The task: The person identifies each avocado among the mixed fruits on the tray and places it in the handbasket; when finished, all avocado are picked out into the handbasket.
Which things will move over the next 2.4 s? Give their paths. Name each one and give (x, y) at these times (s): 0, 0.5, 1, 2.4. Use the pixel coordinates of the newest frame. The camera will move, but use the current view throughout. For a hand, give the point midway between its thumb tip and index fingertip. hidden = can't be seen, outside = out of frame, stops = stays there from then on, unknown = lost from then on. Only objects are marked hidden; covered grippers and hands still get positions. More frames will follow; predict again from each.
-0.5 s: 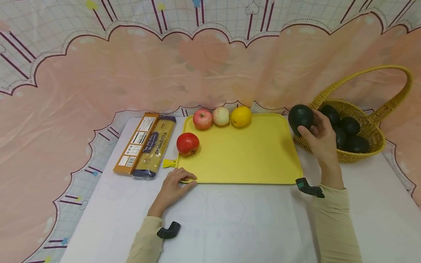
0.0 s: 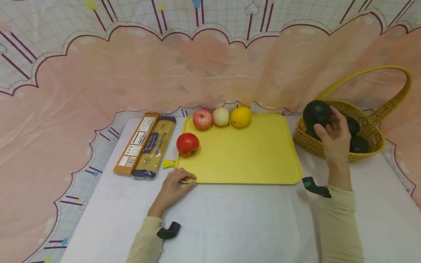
dark green avocado: (317, 117) (337, 118) (335, 122) (331, 125)
right hand: (317, 118) (335, 120) (332, 122) (325, 123)

